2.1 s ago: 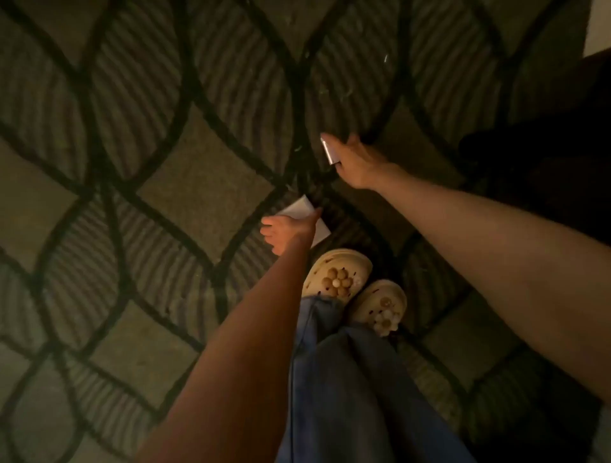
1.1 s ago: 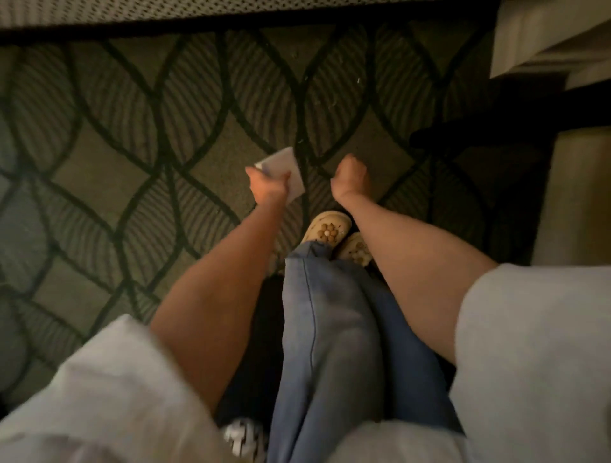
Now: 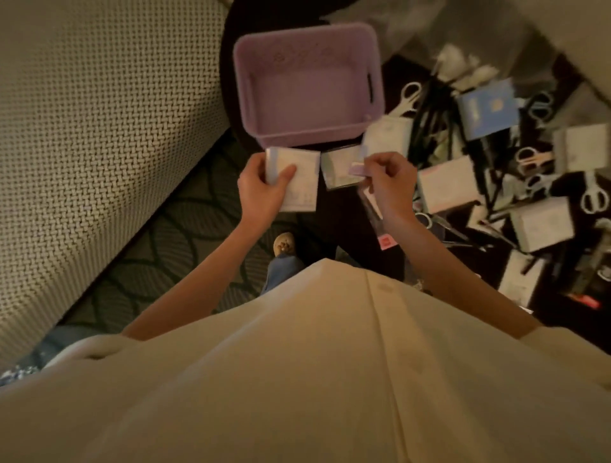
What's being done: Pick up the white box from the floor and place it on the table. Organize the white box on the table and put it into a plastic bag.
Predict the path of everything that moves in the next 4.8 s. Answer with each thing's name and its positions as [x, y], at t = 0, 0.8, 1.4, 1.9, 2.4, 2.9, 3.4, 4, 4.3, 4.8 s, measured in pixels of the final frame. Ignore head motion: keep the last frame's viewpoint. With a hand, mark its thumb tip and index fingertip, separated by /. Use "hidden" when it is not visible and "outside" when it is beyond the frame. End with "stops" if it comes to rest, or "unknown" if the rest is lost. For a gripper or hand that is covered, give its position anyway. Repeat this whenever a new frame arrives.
white box with blue edge: [292, 179] [473, 189] [483, 241] [477, 239] [557, 247] [583, 214] outside [608, 360] [537, 368] [471, 353]
small lilac eraser: [360, 170] [495, 170] [504, 192] [500, 197] [496, 202] stops
clear plastic bag: [420, 24] [420, 24] [420, 24] [420, 24] [420, 24] [420, 24] [455, 10] [447, 122] [423, 163] [375, 201]
left hand: [291, 166]/[276, 162] [438, 149]/[423, 135] [465, 166]/[445, 152] [448, 167]/[439, 156] [505, 124]/[500, 120] [521, 73]/[518, 33] [505, 44]/[508, 40] [442, 187]/[471, 190] [452, 230]/[453, 232] [435, 253]/[429, 249]
right hand: [366, 163]/[366, 165] [499, 174]/[497, 168] [506, 198]/[506, 190] [512, 204]/[506, 194] [546, 179]/[537, 172] [578, 165]/[574, 158] [589, 154]/[591, 144] [572, 231]/[579, 209] [498, 257]/[500, 236] [443, 265]/[436, 255]

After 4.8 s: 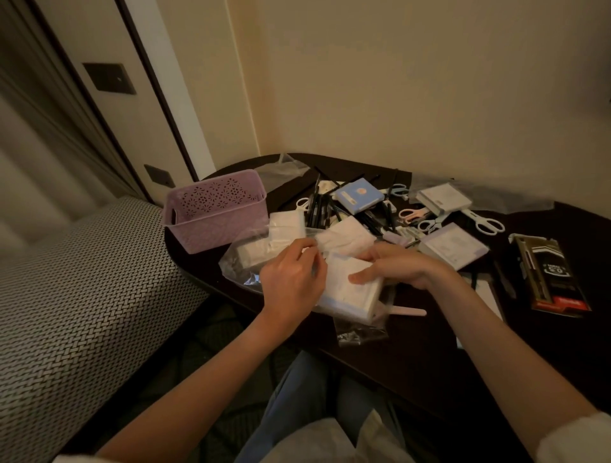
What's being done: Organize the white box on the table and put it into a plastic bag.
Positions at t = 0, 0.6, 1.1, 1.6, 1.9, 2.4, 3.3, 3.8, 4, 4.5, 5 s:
white box with blue edge: [347, 285] [308, 281] [261, 292] [259, 298] stops
clear plastic bag: [296, 275] [300, 289] [309, 291] [306, 287] [310, 287] [309, 294] [303, 286] [290, 284] [291, 284] [292, 288] [295, 288]
white box with pink edge: [346, 239] [346, 239] [346, 239] [346, 239] [346, 239] [337, 241] [356, 227] [367, 274] [350, 286] [327, 279] [324, 275]
left hand: [317, 249]/[315, 253] [232, 255]/[225, 254] [232, 259]/[236, 258] [225, 258]/[234, 270] [228, 259]/[236, 271] [256, 266]/[238, 248] [315, 283]/[307, 287] [309, 270]/[305, 265] [306, 271]/[306, 258] [324, 287]/[315, 266] [268, 311]/[255, 271]
right hand: [350, 278]/[343, 276] [332, 279]/[324, 269] [292, 286]/[289, 277] [323, 283]/[311, 280] [373, 222]/[365, 220] [347, 255]/[335, 220] [355, 228]/[358, 209] [373, 252]/[369, 248] [363, 267]/[355, 264] [339, 271]/[337, 268] [343, 268]/[338, 264]

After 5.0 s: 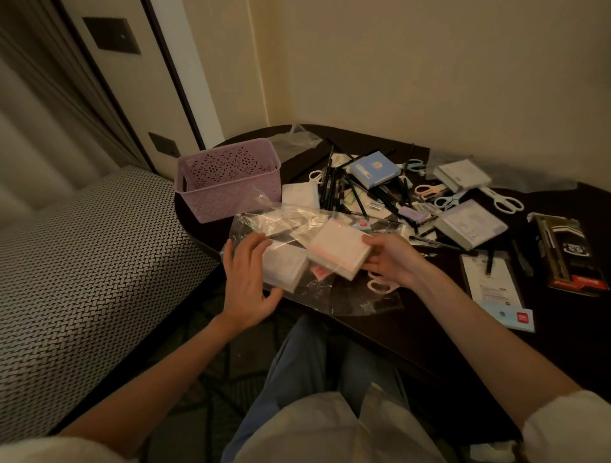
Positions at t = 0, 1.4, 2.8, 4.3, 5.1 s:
clear plastic bag: [310, 260] [312, 255] [313, 248] [312, 248] [301, 251]
white box with pink edge: [340, 247] [282, 260] [280, 249] [273, 248] [273, 248]
plain white box with barcode: [301, 197] [301, 197] [301, 197] [309, 183] [405, 229]
left hand: [285, 280]/[270, 241] [279, 284]/[262, 243] [288, 275]/[269, 241] [259, 238]/[254, 220] [343, 258]/[329, 260]
right hand: [359, 241]/[353, 237] [308, 252]/[303, 243] [311, 259]/[304, 262] [287, 170]/[319, 169] [408, 220]/[405, 213]

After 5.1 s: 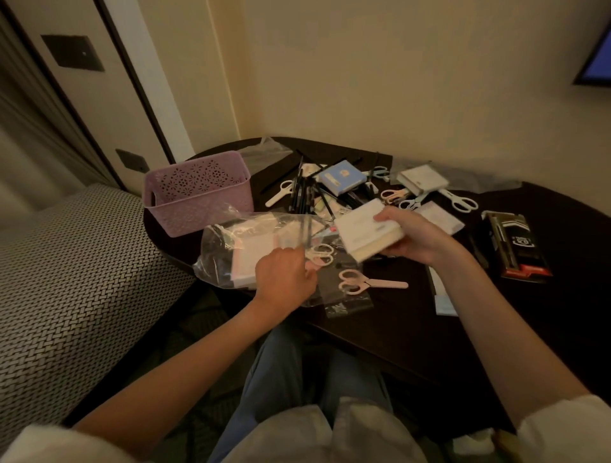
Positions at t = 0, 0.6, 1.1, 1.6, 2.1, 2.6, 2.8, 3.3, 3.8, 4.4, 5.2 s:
plain white box with barcode: [368, 230] [307, 240] [283, 236] [264, 249] [258, 254] [248, 252] [246, 250] [251, 242] stops
white box with purple edge: [439, 220] [439, 220] [439, 220] [439, 220] [439, 220] [439, 220] [439, 220] [439, 220] [425, 220] [383, 193] [304, 262]
left hand: [313, 262]/[300, 265] [299, 253]/[294, 267] [296, 249]/[291, 259] [278, 261]/[260, 236] [253, 289]/[226, 232] [259, 283]/[235, 234] [262, 280]/[238, 232] [289, 270]/[259, 228] [311, 250]/[294, 225] [307, 232]/[295, 239] [305, 232]/[298, 245]
right hand: [372, 222]/[369, 216] [314, 243]/[309, 235] [294, 242]/[289, 239] [289, 249]/[279, 254] [289, 271]/[284, 245] [277, 267]/[279, 241] [276, 265]/[275, 249] [378, 224]/[379, 214] [406, 239]/[440, 213] [368, 212]/[394, 179] [302, 280]/[300, 236]

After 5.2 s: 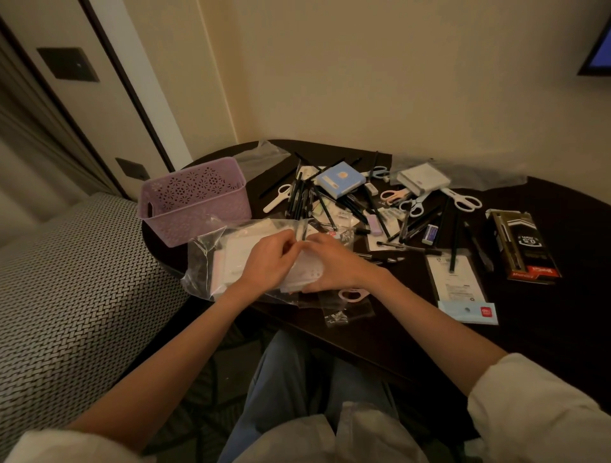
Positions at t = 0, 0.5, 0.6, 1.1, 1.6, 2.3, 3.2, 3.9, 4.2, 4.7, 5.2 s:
clear plastic bag: [265, 261] [267, 260] [266, 260] [267, 261] [260, 258] [232, 226] [277, 253] [277, 259] stops
white box with pink edge: [222, 272] [222, 272] [222, 272] [222, 272] [219, 266] hidden hidden [239, 282] [239, 282] [239, 282] hidden
plain white box with barcode: [243, 257] [243, 257] [243, 257] [243, 257] [232, 247] hidden [225, 258] [239, 253] [239, 253] [243, 259] [242, 262]
white box with purple edge: [302, 270] [304, 270] [304, 270] [304, 270] [296, 263] [243, 209] [312, 255] stops
left hand: [301, 239]/[295, 253] [301, 242]/[295, 254] [302, 245]/[293, 255] [298, 251]/[289, 260] [280, 225]/[277, 245] [212, 173]/[218, 199] [306, 220]/[302, 237] [214, 240]/[210, 250] [208, 240]/[216, 242] [206, 238]/[217, 241] [209, 237]/[217, 259]
right hand: [301, 288]/[298, 243] [359, 217]/[350, 213] [358, 222]/[357, 231] [337, 256]/[358, 255] [320, 238]/[314, 241] [271, 159]/[255, 171] [342, 223]/[351, 222] [294, 240]/[283, 237] [270, 250]/[261, 231] [271, 247]/[272, 254] [272, 261]/[262, 254]

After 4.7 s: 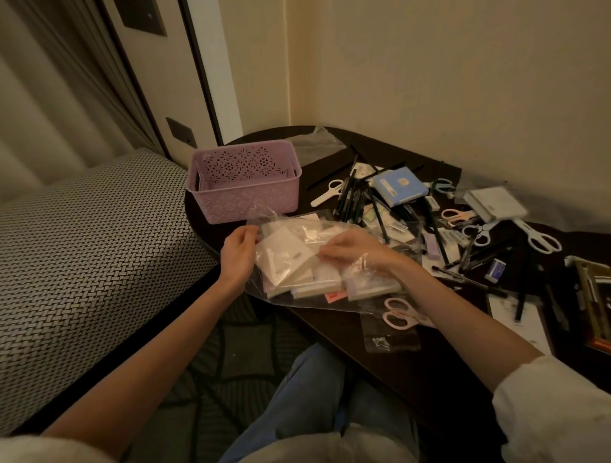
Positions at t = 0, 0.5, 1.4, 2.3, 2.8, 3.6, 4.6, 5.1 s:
clear plastic bag: [329, 263] [326, 264] [332, 264] [332, 266] [330, 262] [319, 270] stops
plain white box with barcode: [285, 255] [285, 259] [306, 262] [315, 260] [296, 249] [291, 265] [288, 270] [284, 272]
left hand: [253, 226]/[264, 232] [256, 225]/[259, 250] [262, 214]/[272, 236] [263, 215]/[271, 236] [252, 216]/[263, 234] [299, 231]/[300, 235] [258, 241]/[254, 254] [261, 246]/[259, 231]
right hand: [320, 251]/[318, 257] [319, 267]/[308, 255] [322, 296]/[319, 240] [327, 293]/[324, 231] [300, 281]/[308, 229] [304, 286]/[304, 245] [299, 297]/[312, 273] [311, 290]/[301, 282]

